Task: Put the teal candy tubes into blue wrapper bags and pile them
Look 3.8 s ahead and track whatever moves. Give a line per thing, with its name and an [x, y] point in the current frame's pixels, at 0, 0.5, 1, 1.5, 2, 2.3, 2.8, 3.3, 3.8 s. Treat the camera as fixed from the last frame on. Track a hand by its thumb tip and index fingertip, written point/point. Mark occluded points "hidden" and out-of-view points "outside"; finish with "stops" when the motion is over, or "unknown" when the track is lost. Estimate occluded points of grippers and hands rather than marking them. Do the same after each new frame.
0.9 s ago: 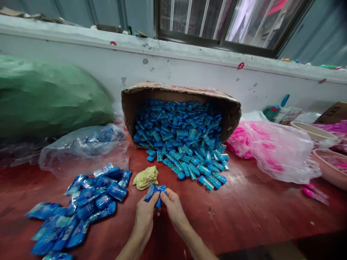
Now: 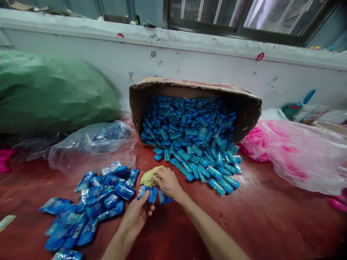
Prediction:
blue wrapper bag: [152, 195] [164, 197] [166, 199] [166, 200] [167, 201] [167, 201] [167, 200] [169, 199] [172, 201]
teal candy tube: hidden hidden [187, 194] [180, 213] [182, 214] [181, 212] [179, 215] [177, 211] [178, 211]
left hand: [151, 191]/[150, 195] [158, 197]/[158, 202] [162, 204]/[162, 208] [165, 202]/[166, 209] [166, 203]/[166, 208] [168, 203]/[167, 206] [172, 206]/[172, 205] [171, 204]/[173, 201] [175, 204]/[178, 205]
right hand: [154, 179]/[154, 180] [177, 174]/[177, 172] [188, 194]/[186, 188] [176, 211]/[176, 203] [177, 211]/[175, 204] [176, 212]/[177, 205] [175, 211]/[174, 209] [180, 212]/[178, 198] [179, 219]/[180, 210]

